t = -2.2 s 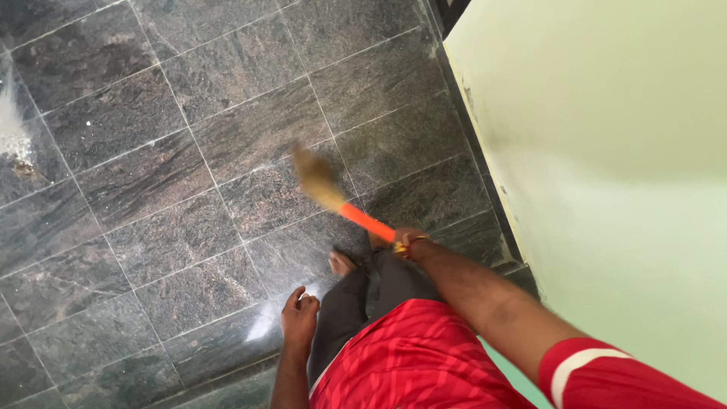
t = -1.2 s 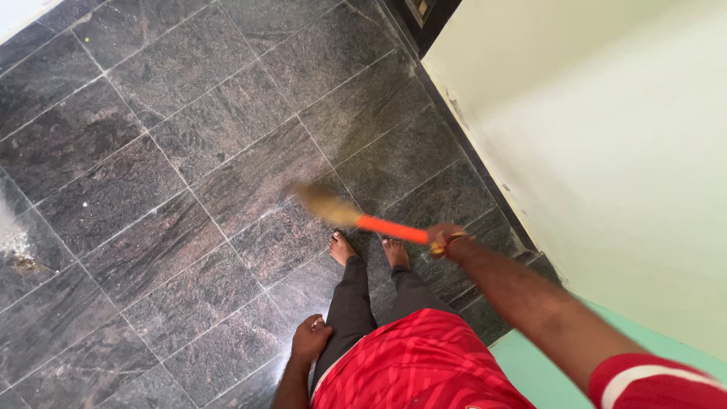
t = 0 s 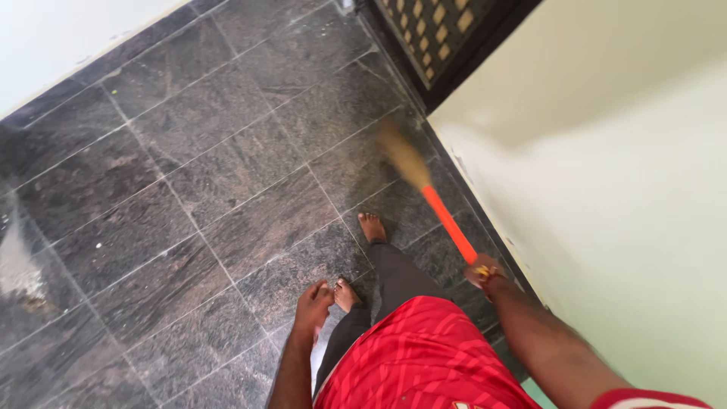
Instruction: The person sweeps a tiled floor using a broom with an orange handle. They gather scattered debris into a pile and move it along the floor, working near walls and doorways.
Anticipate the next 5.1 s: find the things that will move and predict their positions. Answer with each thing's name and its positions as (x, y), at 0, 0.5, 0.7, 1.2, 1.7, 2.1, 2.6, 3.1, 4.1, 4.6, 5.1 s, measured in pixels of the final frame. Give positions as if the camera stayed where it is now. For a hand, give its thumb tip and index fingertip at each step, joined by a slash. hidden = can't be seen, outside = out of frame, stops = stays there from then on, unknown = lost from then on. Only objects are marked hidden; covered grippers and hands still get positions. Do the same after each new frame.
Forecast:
grass broom with orange handle: (429, 194) (339, 191) (321, 163) (311, 170) (195, 250) (195, 211) (178, 253) (127, 161) (62, 167) (164, 37) (87, 159)
left hand: (330, 290)/(328, 281) (348, 256)/(345, 251) (354, 232)/(356, 234) (329, 234)/(323, 229) (239, 282)/(235, 283) (228, 275)/(216, 265) (223, 277)/(218, 278) (186, 211)/(187, 211) (139, 174)/(136, 180) (174, 104)/(170, 100) (147, 164)/(128, 182)
right hand: (468, 272)/(470, 271) (426, 215)/(426, 212) (384, 226)/(389, 227) (364, 221)/(366, 211) (303, 207)/(306, 199) (259, 197)/(263, 190) (250, 185)/(255, 179) (255, 139)/(259, 138) (276, 45)/(280, 50) (267, 45)/(270, 50) (220, 24)/(228, 29)

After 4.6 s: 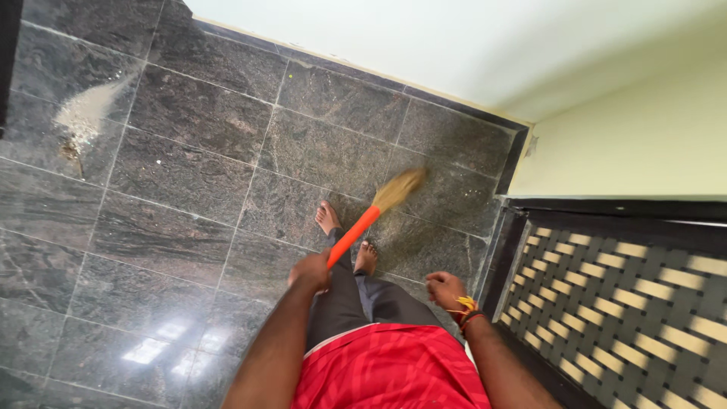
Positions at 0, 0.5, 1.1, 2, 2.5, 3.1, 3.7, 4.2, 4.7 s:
grass broom with orange handle: (371, 215) (225, 200) (317, 169) (163, 153) (279, 99) (154, 74) (226, 84) (96, 117) (105, 180)
left hand: (328, 276)/(327, 258) (260, 256)/(233, 244) (288, 235)/(290, 217) (226, 205)/(207, 203) (294, 142)/(289, 140) (221, 116)/(206, 128) (254, 101)/(257, 106) (158, 163)/(148, 163) (152, 207)/(156, 209)
right hand: (430, 282)/(427, 278) (417, 239)/(417, 238) (385, 209)/(386, 208) (341, 147)/(341, 145) (317, 74)/(318, 74) (332, 10)/(330, 17) outside/(307, 3) outside/(245, 6) (194, 8)/(200, 15)

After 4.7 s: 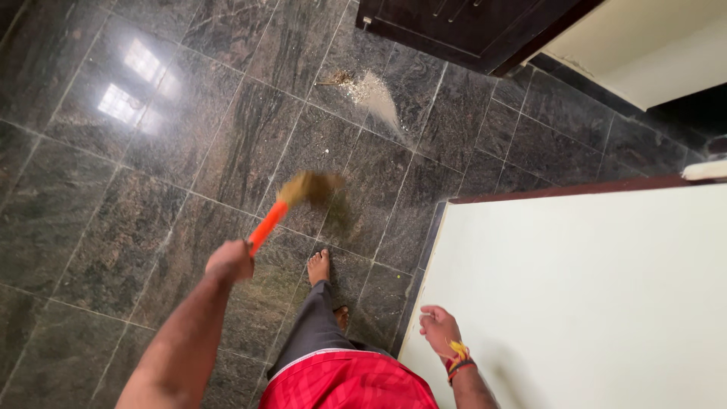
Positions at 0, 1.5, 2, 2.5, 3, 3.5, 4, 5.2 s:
grass broom with orange handle: (281, 209) (273, 177) (210, 168) (121, 280) (199, 180) (66, 342) (118, 219) (7, 214)
left hand: (247, 258)/(248, 252) (295, 225)/(288, 227) (254, 254)/(241, 258) (201, 277)/(205, 290) (202, 250)/(202, 254) (149, 324)/(157, 337) (163, 268)/(163, 270) (54, 258)/(59, 264)
right hand: (422, 317)/(420, 311) (407, 159)/(403, 158) (368, 129)/(366, 129) (327, 136)/(326, 136) (280, 126)/(282, 125) (231, 122)/(234, 121) (205, 106)/(208, 108) (89, 103)/(100, 106)

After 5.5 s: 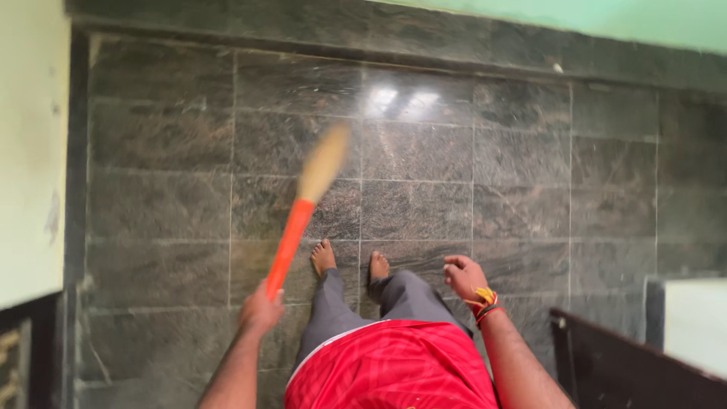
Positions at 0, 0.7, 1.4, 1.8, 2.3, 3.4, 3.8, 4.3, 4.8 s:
grass broom with orange handle: (301, 211) (368, 189) (295, 101) (296, 101) (339, 94) (405, 102) (307, 55) (394, 60) (379, 68)
left hand: (280, 292)/(269, 282) (342, 234)/(329, 231) (284, 178)/(268, 175) (290, 150)/(277, 154) (293, 152)/(287, 141) (343, 120)/(341, 112) (287, 106)/(273, 104) (362, 94)/(352, 93) (321, 114)/(317, 95)
right hand: (447, 268)/(445, 262) (460, 250)/(457, 247) (471, 232)/(467, 229) (448, 197)/(445, 195) (415, 155)/(412, 154) (433, 173)/(432, 172) (453, 212)/(450, 209) (451, 221)/(447, 218) (450, 222)/(447, 222)

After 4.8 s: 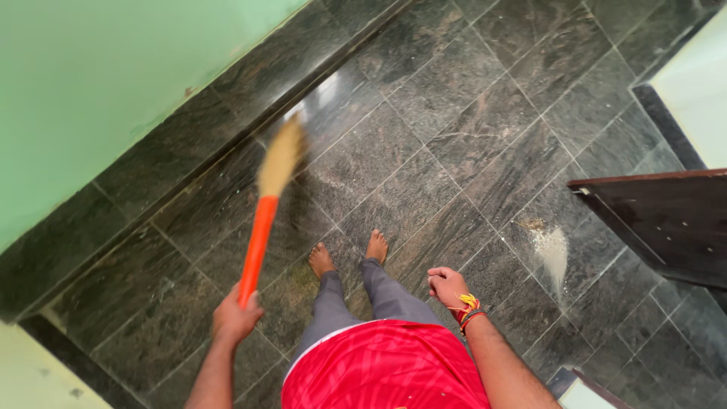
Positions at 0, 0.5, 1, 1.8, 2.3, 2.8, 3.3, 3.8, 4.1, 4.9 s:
grass broom with orange handle: (267, 207) (223, 272) (311, 213) (401, 213) (317, 158) (367, 153) (306, 88) (327, 63) (281, 66) (352, 97)
left hand: (258, 299)/(241, 282) (253, 318)/(241, 321) (298, 289)/(289, 276) (362, 262)/(355, 247) (308, 234)/(293, 227) (342, 203)/(333, 193) (292, 150)/(281, 143) (283, 131)/(275, 115) (260, 123)/(247, 118) (318, 158)/(309, 153)
right hand: (431, 278)/(428, 274) (424, 276)/(421, 272) (411, 265)/(408, 260) (461, 284)/(455, 278) (474, 274)/(468, 271) (466, 273)/(461, 270) (450, 236)/(447, 232) (447, 248)/(443, 247) (442, 236)/(439, 235) (447, 227)/(445, 225)

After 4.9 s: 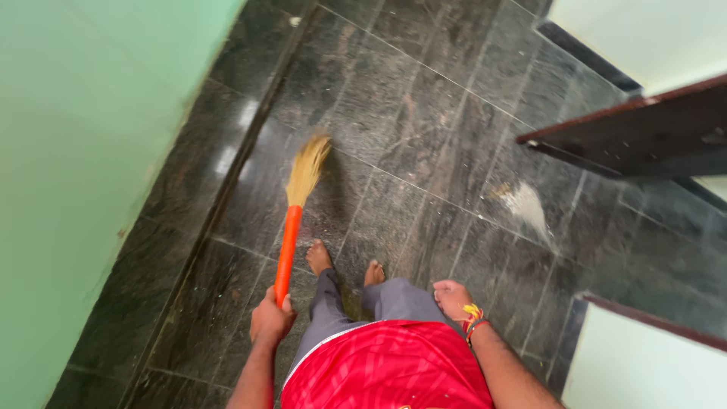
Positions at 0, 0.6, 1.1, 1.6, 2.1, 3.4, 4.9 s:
grass broom with orange handle: (293, 216) (385, 204) (432, 200) (479, 243) (473, 272) (497, 233) (530, 314)
left hand: (289, 298)/(278, 291) (387, 252)/(383, 261) (401, 268)/(391, 258) (343, 300)/(323, 288) (369, 282)/(355, 266) (337, 286)/(321, 273) (372, 286)/(353, 262)
right hand: (434, 290)/(431, 285) (448, 278)/(443, 278) (429, 253)/(428, 245) (489, 288)/(486, 303) (509, 330)/(513, 331) (502, 272)/(504, 282) (506, 357)/(498, 364)

